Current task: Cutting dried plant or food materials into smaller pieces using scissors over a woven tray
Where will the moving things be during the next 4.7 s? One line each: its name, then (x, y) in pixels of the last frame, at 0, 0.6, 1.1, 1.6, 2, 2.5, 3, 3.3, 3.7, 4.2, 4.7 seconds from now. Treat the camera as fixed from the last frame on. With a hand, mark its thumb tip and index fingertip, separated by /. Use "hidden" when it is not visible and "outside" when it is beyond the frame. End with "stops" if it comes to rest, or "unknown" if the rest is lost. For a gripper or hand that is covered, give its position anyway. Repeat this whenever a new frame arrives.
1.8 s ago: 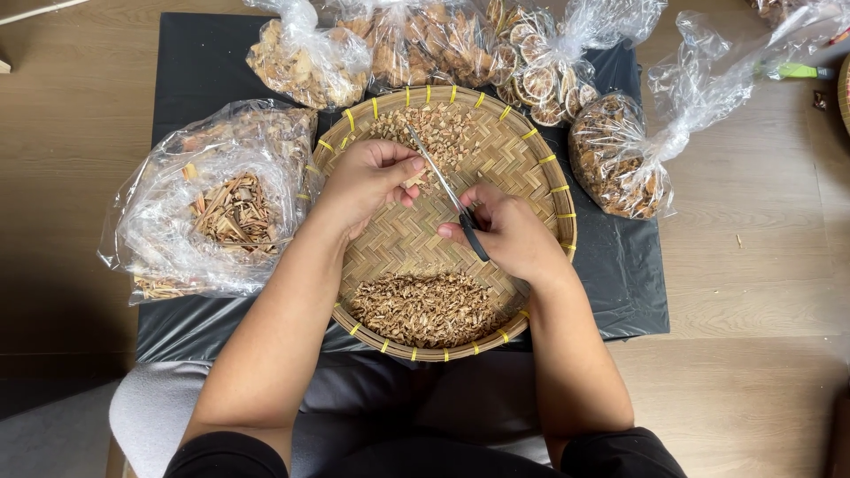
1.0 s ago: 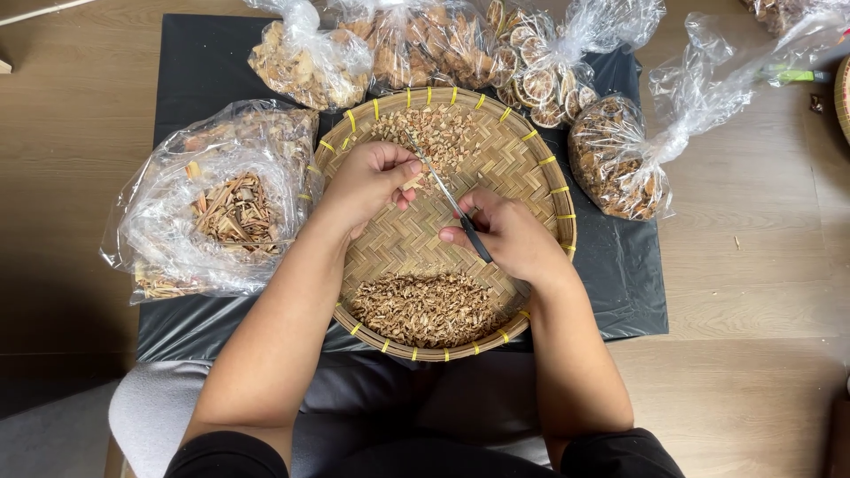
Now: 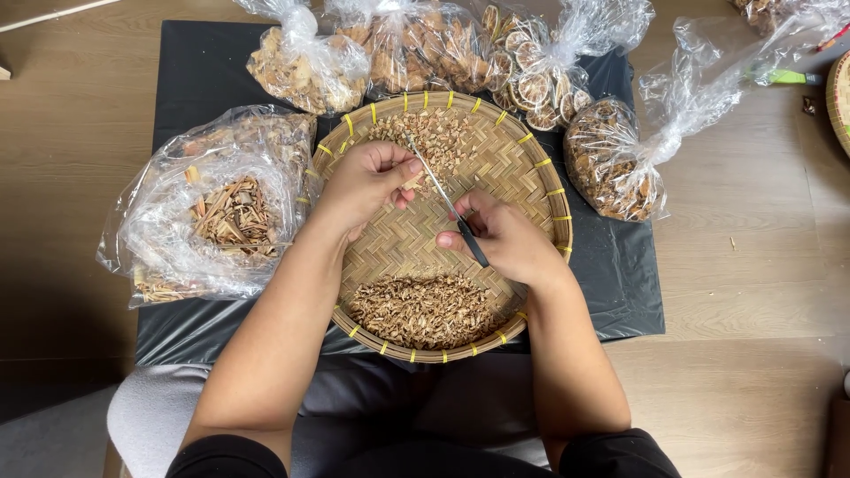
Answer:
pale dried root slice: (413, 182) (412, 182) (415, 189) (415, 191) (413, 191) (409, 179) (404, 173) (395, 162) (395, 160) (404, 161) (408, 179)
left hand: (416, 164)/(418, 166) (416, 165)/(418, 167) (420, 175)/(420, 177) (418, 177)/(419, 177) (416, 178)/(418, 176) (412, 166)/(417, 161) (410, 163)/(410, 153) (394, 144)/(395, 136) (395, 149)/(399, 133) (402, 155)/(407, 144) (418, 165)/(416, 159)
right hand: (442, 241)/(455, 222) (441, 240)/(455, 223) (441, 243)/(455, 229) (442, 244)/(457, 232) (443, 243)/(456, 233) (447, 224)/(465, 211) (443, 228)/(462, 207) (440, 243)/(450, 227) (446, 230)/(460, 219) (444, 230)/(465, 211) (439, 238)/(460, 216)

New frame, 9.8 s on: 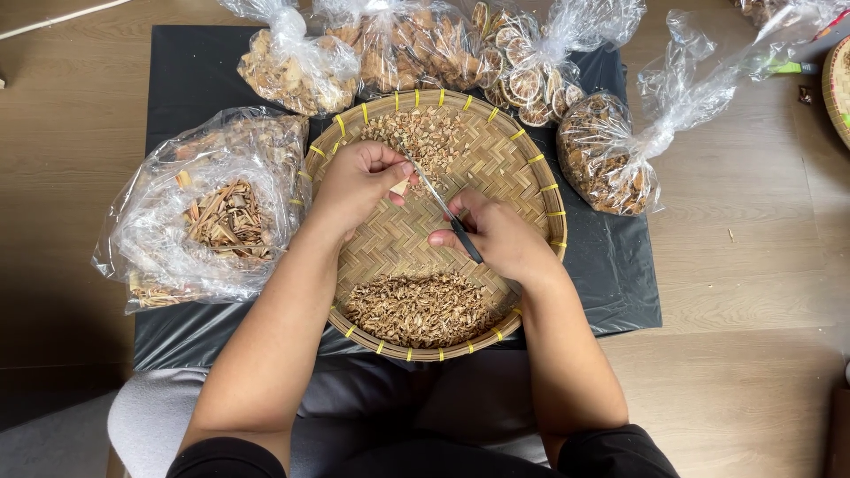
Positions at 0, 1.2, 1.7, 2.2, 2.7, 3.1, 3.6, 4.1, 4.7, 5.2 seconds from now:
pale dried root slice: (400, 185) (398, 183) (399, 186) (396, 158) (406, 160) (402, 159) (403, 155) (395, 161) (392, 180) (420, 183)
left hand: (407, 168)/(406, 167) (406, 164)/(407, 165) (404, 172)/(405, 170) (396, 161)/(402, 140) (408, 166)/(400, 152) (404, 166)/(397, 152) (403, 158)/(394, 146) (393, 159)/(401, 147) (403, 169)/(404, 169) (416, 188)/(416, 189)

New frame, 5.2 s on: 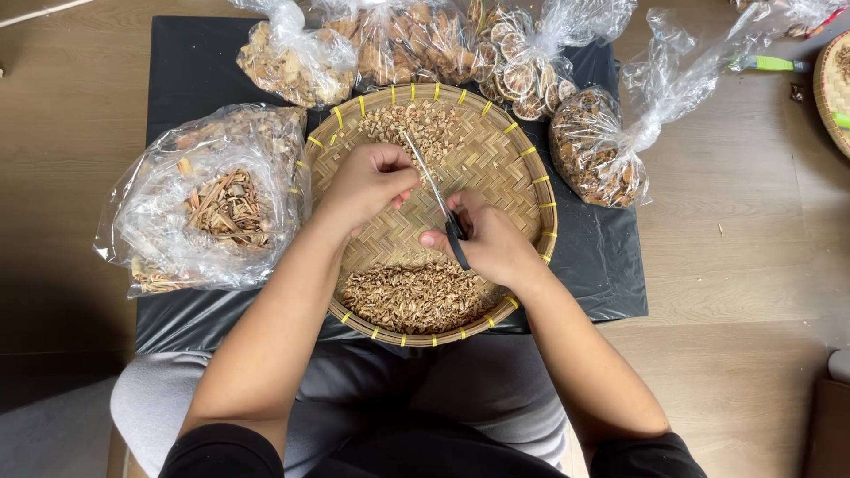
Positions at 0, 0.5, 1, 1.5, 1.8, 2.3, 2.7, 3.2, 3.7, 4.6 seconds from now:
black-handled scissors: (441, 203) (443, 207) (438, 207) (434, 207) (440, 203) (453, 188) (424, 252) (394, 321) (334, 454) (453, 220)
pale dried root slice: hidden hidden hidden hidden hidden hidden (378, 156) (393, 148) (394, 146) (419, 172)
left hand: (414, 179)/(414, 180) (405, 176)/(405, 179) (400, 172)/(403, 174) (403, 174)/(406, 176) (400, 168)/(404, 165) (400, 158)/(396, 166) (389, 163)/(395, 155) (393, 160)/(403, 130) (391, 156)/(408, 137) (418, 171)/(416, 158)
right hand: (422, 239)/(447, 219) (425, 235)/(445, 235) (420, 240)/(443, 234) (418, 234)/(438, 233) (422, 228)/(438, 225) (433, 219)/(452, 208) (424, 305)/(433, 252) unknown

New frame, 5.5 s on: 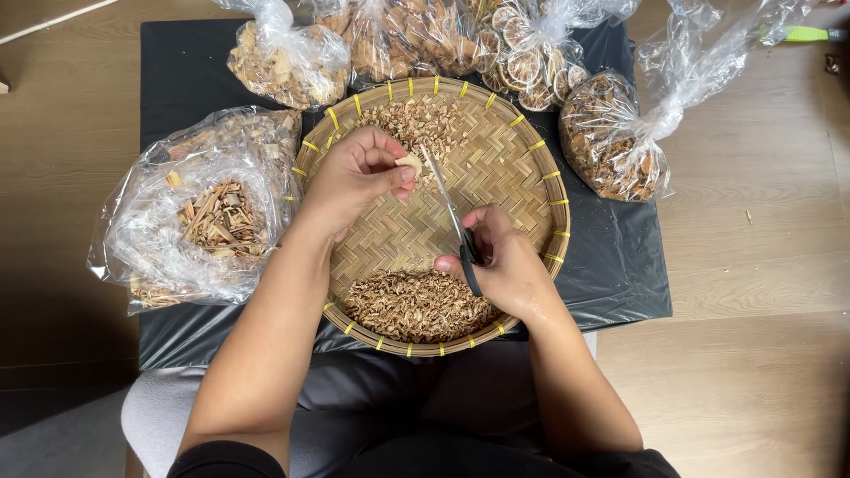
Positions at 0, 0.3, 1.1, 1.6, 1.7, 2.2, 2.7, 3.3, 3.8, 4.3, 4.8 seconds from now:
black-handled scissors: (454, 219) (449, 216) (445, 218) (445, 223) (446, 223) (457, 213) (440, 209) stops
pale dried root slice: (410, 163) (415, 170) (420, 172) (416, 180) (412, 181) (398, 155) (402, 157) (411, 165) (413, 173) stops
left hand: (409, 172)/(401, 154) (411, 175)/(406, 154) (415, 182)/(407, 163) (417, 189)/(429, 155) (416, 190)/(425, 160) (403, 164)/(402, 142) (397, 158)/(389, 147) (410, 166)/(405, 153) (416, 178)/(408, 159) (414, 178)/(410, 165) (409, 180)/(406, 169)
right hand: (438, 264)/(465, 230) (436, 263)/(465, 229) (433, 263)/(457, 231) (447, 269)/(454, 245) (449, 270)/(456, 246) (447, 259)/(465, 224) (428, 258)/(456, 221) (430, 253)/(457, 221) (430, 253)/(455, 221) (431, 251)/(456, 223) (427, 253)/(451, 231)

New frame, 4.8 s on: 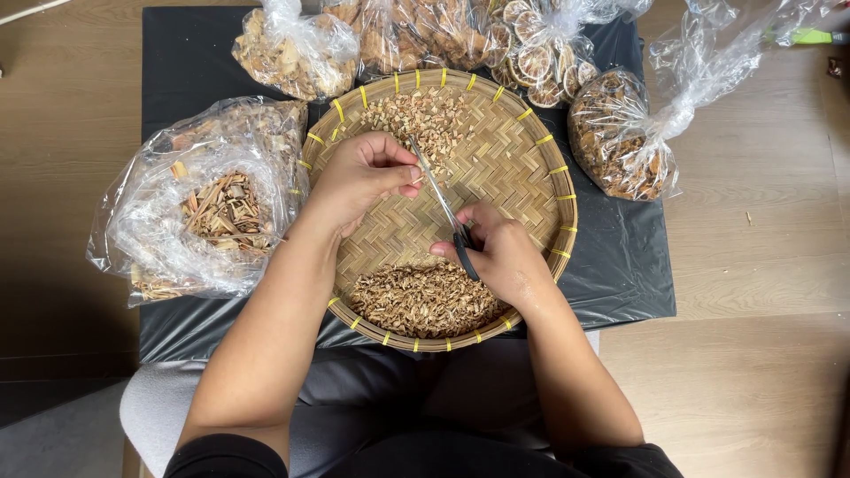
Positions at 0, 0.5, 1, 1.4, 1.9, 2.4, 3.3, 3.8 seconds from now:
black-handled scissors: (448, 210) (446, 207) (436, 194) (433, 188) (447, 188) (445, 192) (443, 199) (442, 199)
pale dried root slice: (420, 173) (425, 185) (423, 183) (416, 172) (411, 149) (415, 160) (414, 165) (407, 152)
left hand: (416, 174)/(413, 162) (423, 182)/(422, 171) (422, 176)/(419, 167) (412, 165)/(410, 159) (408, 155)/(407, 137) (413, 169)/(408, 148) (410, 161)/(397, 146) (403, 147)/(386, 135)
right hand: (433, 247)/(458, 225) (429, 249)/(459, 223) (419, 237)/(451, 208) (416, 227)/(446, 205) (428, 237)/(463, 202) (430, 237)/(458, 208) (433, 235)/(455, 214) (427, 240)/(455, 212)

